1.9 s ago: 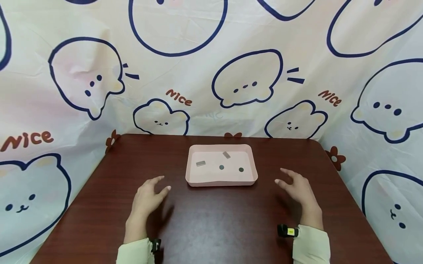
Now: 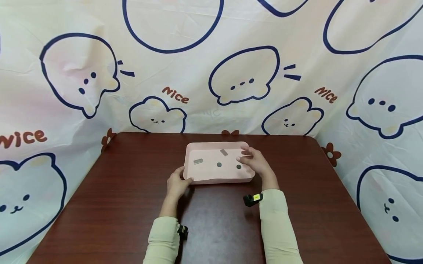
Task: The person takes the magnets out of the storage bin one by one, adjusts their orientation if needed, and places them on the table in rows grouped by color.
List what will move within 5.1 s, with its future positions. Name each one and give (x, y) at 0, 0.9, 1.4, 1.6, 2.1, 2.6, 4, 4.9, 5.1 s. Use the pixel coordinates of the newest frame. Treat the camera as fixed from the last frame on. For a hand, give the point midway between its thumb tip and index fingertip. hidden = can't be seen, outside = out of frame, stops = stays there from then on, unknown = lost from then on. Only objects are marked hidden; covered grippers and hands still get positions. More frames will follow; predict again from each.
silver rectangular magnet: (224, 153) (224, 153) (224, 153) (223, 152) (224, 152) (224, 151) (228, 156) (252, 156) (256, 156)
right hand: (234, 152) (223, 148) (222, 150) (220, 150) (219, 155) (221, 155) (226, 155) (250, 157) (255, 157)

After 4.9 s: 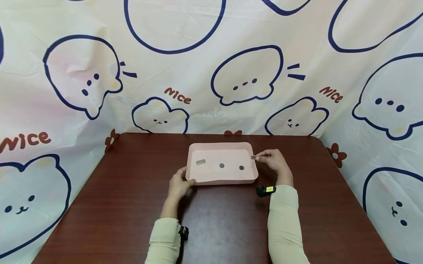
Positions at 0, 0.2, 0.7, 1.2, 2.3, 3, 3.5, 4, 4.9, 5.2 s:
silver rectangular magnet: (254, 157) (259, 157) (262, 162) stops
right hand: (253, 157) (258, 158) (261, 163) (261, 165) (261, 161) (250, 157) (240, 154) (224, 153) (202, 156) (200, 159)

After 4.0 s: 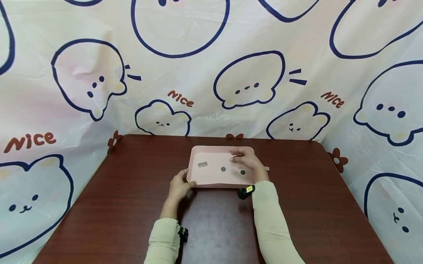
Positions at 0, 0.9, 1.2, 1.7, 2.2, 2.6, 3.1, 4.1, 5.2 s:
silver rectangular magnet: (203, 164) (203, 164) (203, 164) (202, 165) (203, 166) (202, 166) (203, 165) (225, 164) (255, 162)
right hand: (226, 156) (203, 158) (201, 161) (199, 165) (201, 168) (201, 168) (202, 166) (224, 164) (254, 163)

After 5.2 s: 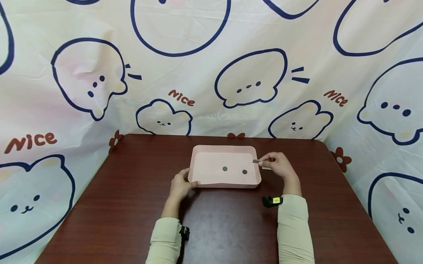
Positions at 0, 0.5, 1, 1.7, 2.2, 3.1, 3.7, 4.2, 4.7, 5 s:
silver rectangular magnet: (256, 161) (271, 163) (283, 168) (290, 169) stops
right hand: (256, 163) (270, 165) (282, 168) (289, 171) (290, 172) (291, 169) (287, 166) (275, 163) (258, 162) (247, 161)

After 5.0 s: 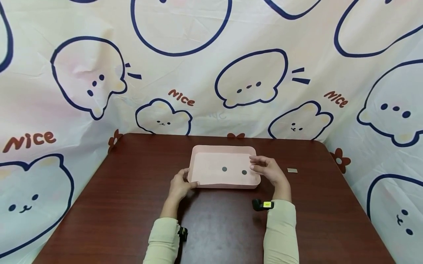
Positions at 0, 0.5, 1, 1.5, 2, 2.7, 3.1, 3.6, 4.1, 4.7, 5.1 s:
dark round magnet: (244, 172) (244, 172) (240, 171) (240, 171) hidden hidden hidden (236, 162) (235, 163) (237, 167) (237, 167)
right hand: (247, 162) (236, 162) (233, 158) (232, 161) (233, 155) (236, 156) (233, 157) (232, 162) (232, 164) (233, 169) (233, 168)

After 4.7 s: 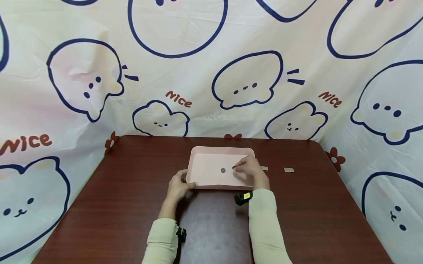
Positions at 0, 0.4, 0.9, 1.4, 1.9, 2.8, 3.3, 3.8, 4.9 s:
dark round magnet: (234, 167) (234, 167) (241, 170) (252, 171) (260, 174) (266, 182) stops
right hand: (231, 169) (231, 168) (238, 171) (248, 173) (257, 175) (263, 184) (264, 184) (262, 180) (250, 163)

